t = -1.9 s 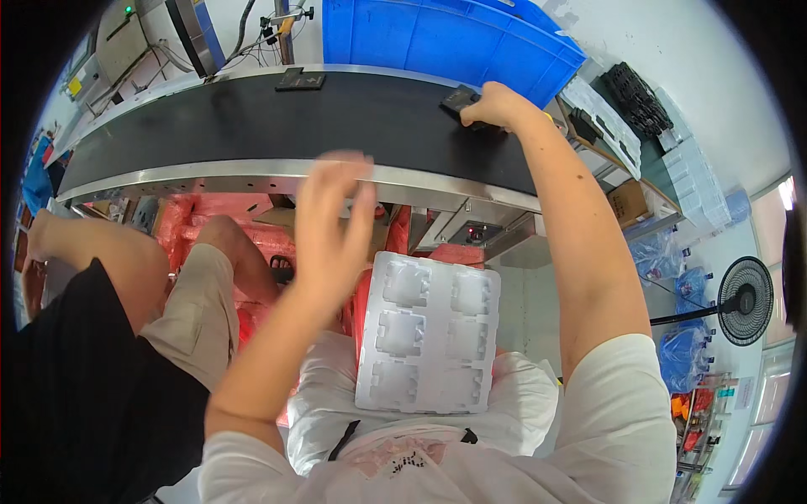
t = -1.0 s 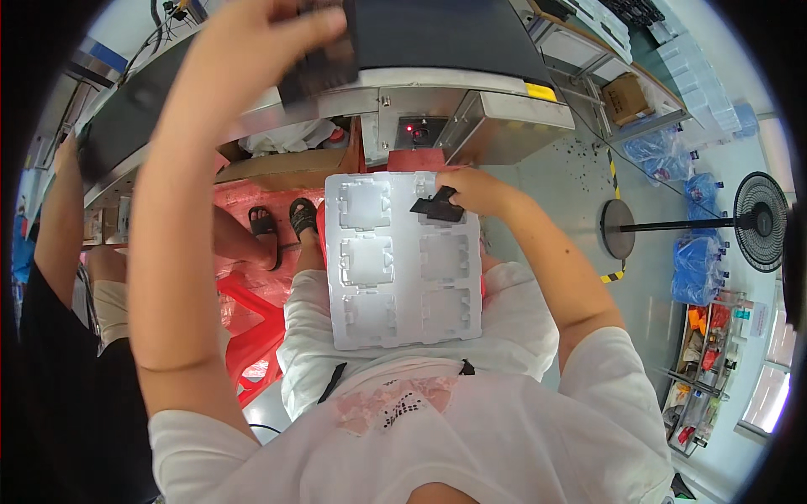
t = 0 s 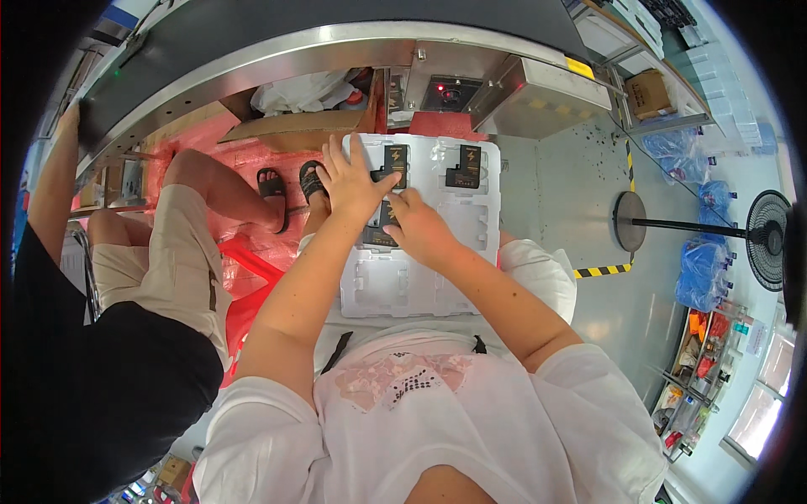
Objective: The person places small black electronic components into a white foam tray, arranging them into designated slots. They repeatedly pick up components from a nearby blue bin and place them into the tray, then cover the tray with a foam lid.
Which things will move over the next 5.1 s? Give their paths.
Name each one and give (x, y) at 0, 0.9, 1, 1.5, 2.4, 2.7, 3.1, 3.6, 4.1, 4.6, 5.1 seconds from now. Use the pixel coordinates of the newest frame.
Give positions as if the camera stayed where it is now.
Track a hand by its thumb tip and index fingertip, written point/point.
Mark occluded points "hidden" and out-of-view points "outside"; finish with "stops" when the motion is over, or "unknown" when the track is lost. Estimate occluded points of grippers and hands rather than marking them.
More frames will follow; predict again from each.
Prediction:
black L-shaped battery: hidden outside outside outside outside outside outside (460, 227) stops
black L-shaped battery: hidden (111, 70) (111, 70) (111, 70) (111, 70) (111, 70) (163, 20) outside (619, 1) outside (460, 285)
black L-shaped battery: hidden hidden hidden hidden (91, 88) (91, 88) (91, 88) (91, 88) (91, 88) (91, 88) (217, 177)
left hand: (393, 174)/(356, 132) (399, 236)/(385, 209) (399, 237)/(384, 210) (367, 246)/(355, 227) (373, 239)/(367, 223) (374, 238)/(365, 227) (375, 245)/(367, 233) (421, 250)/(426, 220) (449, 276)/(453, 239) outside outside
right hand: (389, 230)/(390, 203) (465, 170)/(473, 143) (465, 170)/(473, 144) (404, 221)/(407, 207) (526, 96)/(525, 63) outside outside (469, 234)/(463, 220) (615, 10)/(618, 8) outside (470, 282)/(460, 261)

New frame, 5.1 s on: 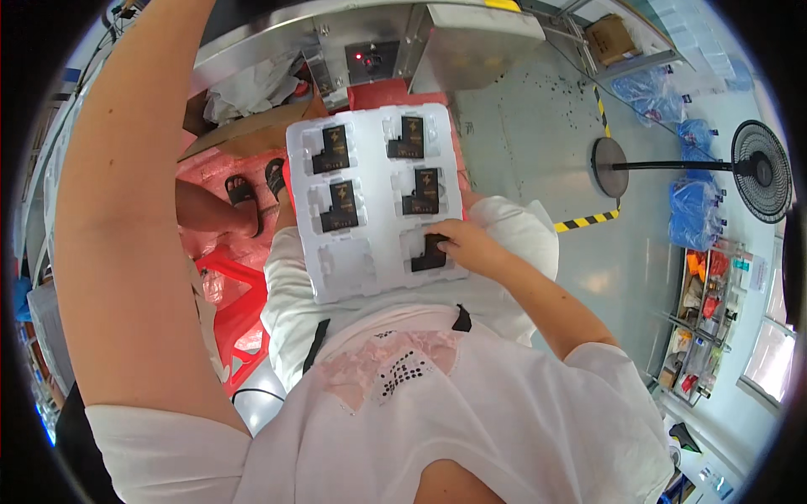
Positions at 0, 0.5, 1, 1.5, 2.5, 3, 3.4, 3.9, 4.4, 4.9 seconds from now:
white molded six-slot tray: (74, 185) (74, 185) (74, 185) (74, 185) (101, 156) (189, 198) (204, 232) (191, 235) (206, 269) (229, 252)
black L-shaped battery: (165, 194) (338, 256) (347, 263) stops
left hand: outside (338, 233)/(338, 221) (350, 249)/(319, 226) (346, 261)/(326, 237) (120, 164)/(125, 148) (189, 293)/(184, 241) (178, 352)/(174, 292) (165, 369)/(164, 316) (181, 379)/(176, 317) (181, 363)/(179, 311)
right hand: (440, 248)/(427, 228) (430, 274)/(425, 250) (432, 216)/(430, 198) (409, 130)/(424, 124) (407, 150)/(429, 143) (434, 175)/(438, 174) (425, 172)/(430, 161) (414, 168)/(432, 160) (412, 164)/(423, 152) (406, 172)/(430, 164)

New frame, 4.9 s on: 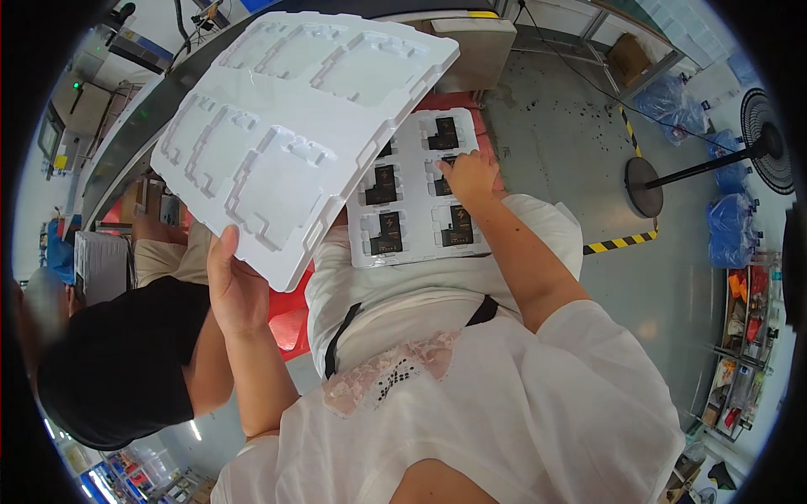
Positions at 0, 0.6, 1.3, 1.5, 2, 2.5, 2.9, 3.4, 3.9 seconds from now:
white molded six-slot tray: (296, 132) (302, 132) (389, 201) (407, 193) (417, 183) (417, 183) (417, 184) (415, 187) (413, 191)
left hand: (223, 233)/(237, 201) (214, 237)/(229, 205) (312, 239)/(315, 228) (342, 231)/(340, 218) (362, 222)/(354, 224) (365, 227)/(359, 244) (360, 237)/(361, 248) (363, 251)/(357, 259) (384, 211)/(367, 186)
right hand: (441, 167)/(463, 163) (439, 219)/(444, 195) (454, 185)/(453, 178) (470, 193)/(475, 178) (477, 206)/(493, 205) (481, 203)/(499, 219) (491, 208)/(501, 215) (480, 222)/(498, 224) (481, 206)/(491, 197)

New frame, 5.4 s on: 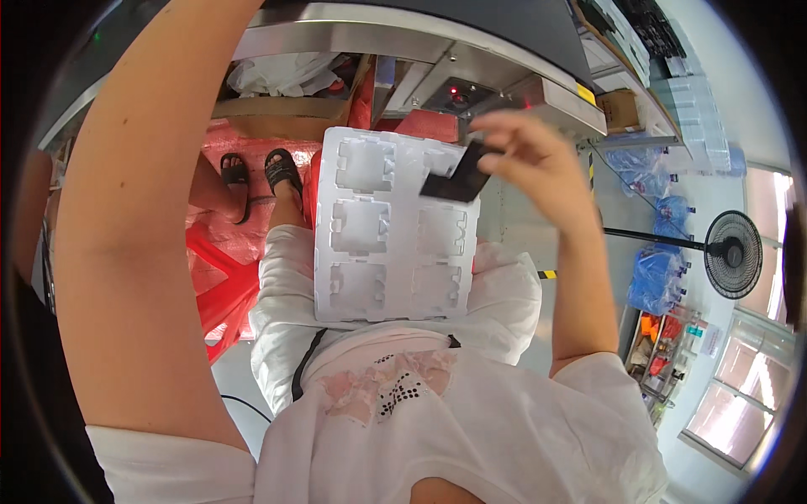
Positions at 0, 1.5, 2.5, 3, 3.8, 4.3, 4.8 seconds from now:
black L-shaped battery: hidden hidden outside (589, 5) (433, 229) (443, 232) (443, 232)
black L-shaped battery: hidden hidden hidden hidden (443, 132) (366, 222) (365, 225)
left hand: outside (366, 142)/(366, 133) (356, 187)/(298, 149) outside (442, 83)/(437, 72) (365, 213)/(364, 193) (430, 32)/(462, 10)
right hand: (487, 150)/(479, 126) (447, 162)/(443, 148) (593, 40)/(601, 25) (597, 6)/(602, 10) (440, 232)/(440, 212) (462, 227)/(467, 208) outside/(560, 11)

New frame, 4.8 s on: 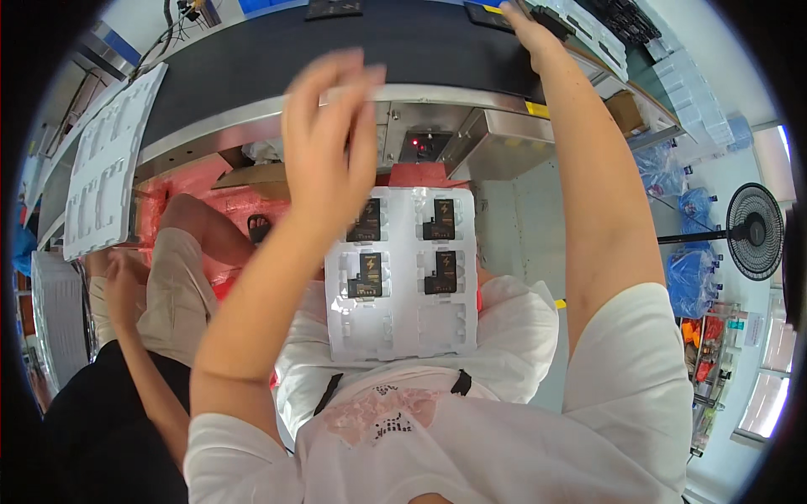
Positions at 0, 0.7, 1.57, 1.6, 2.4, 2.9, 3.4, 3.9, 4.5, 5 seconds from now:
white molded six-slot tray: (111, 164) (111, 164) (111, 164) (111, 164) (378, 145) (390, 242) (401, 284) (406, 273) (401, 275) (401, 277)
black L-shaped battery: (487, 16) (465, 270) (443, 317) (442, 318) (443, 319) hidden hidden hidden hidden hidden
black L-shaped battery: (334, 9) hidden (372, 322) (373, 322) (370, 318) hidden hidden hidden hidden hidden
left hand: (362, 102)/(378, 75) (413, 12)/(411, 12) (372, 313)/(370, 294) (373, 315)/(370, 292) (280, 170)/(330, 148) (256, 229)/(282, 221) (333, 240)/(324, 221) (338, 232)/(324, 238) (334, 249)/(323, 259) (333, 256)/(317, 264)
right hand: (496, 12)/(518, 29) (486, 266)/(474, 229) (443, 335)/(436, 316) (443, 335)/(437, 316) (445, 332)/(441, 309) (445, 334)/(442, 311) (484, 297)/(483, 295) (470, 294)/(477, 304) (470, 294)/(465, 298) (469, 303)/(466, 292)

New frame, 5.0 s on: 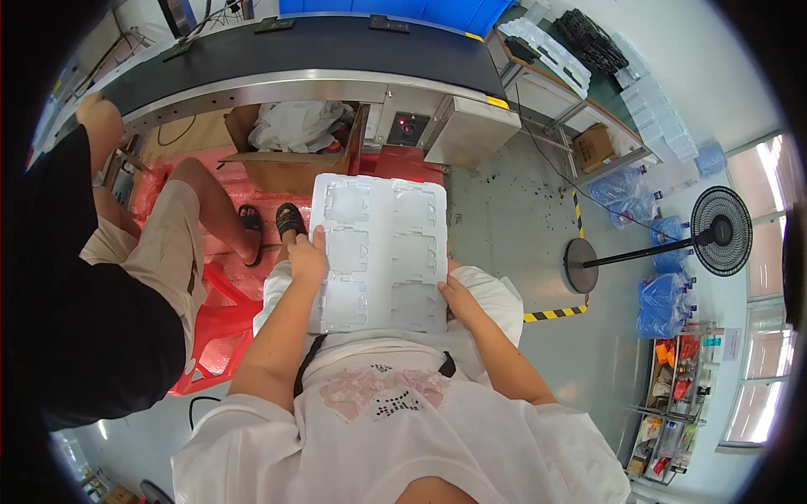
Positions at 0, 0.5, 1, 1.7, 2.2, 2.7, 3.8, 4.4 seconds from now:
black L-shaped battery: (388, 24) (388, 24) (484, 44) (412, 198) stops
black L-shaped battery: (274, 25) (274, 25) (296, 59) (342, 130) (345, 200) (348, 201) (354, 189) (354, 189)
black L-shaped battery: (177, 52) (177, 52) (177, 52) (177, 52) hidden hidden (444, 188) (409, 241)
black L-shaped battery: hidden hidden (186, 44) (186, 44) (186, 44) hidden hidden (330, 242)
left hand: (320, 227)/(303, 238) (314, 217)/(301, 227) (406, 27)/(414, 22) (368, 86)/(366, 80) (352, 182)/(352, 177) (347, 205)/(327, 176) (421, 33)/(430, 26) (345, 214)/(348, 206)
right hand: (438, 284)/(436, 278) (521, 110)/(520, 136) (493, 44)/(510, 50) (411, 195)/(408, 184) (414, 202)/(422, 185) (483, 79)/(486, 72) (439, 209)/(436, 195) (404, 277)/(403, 255)

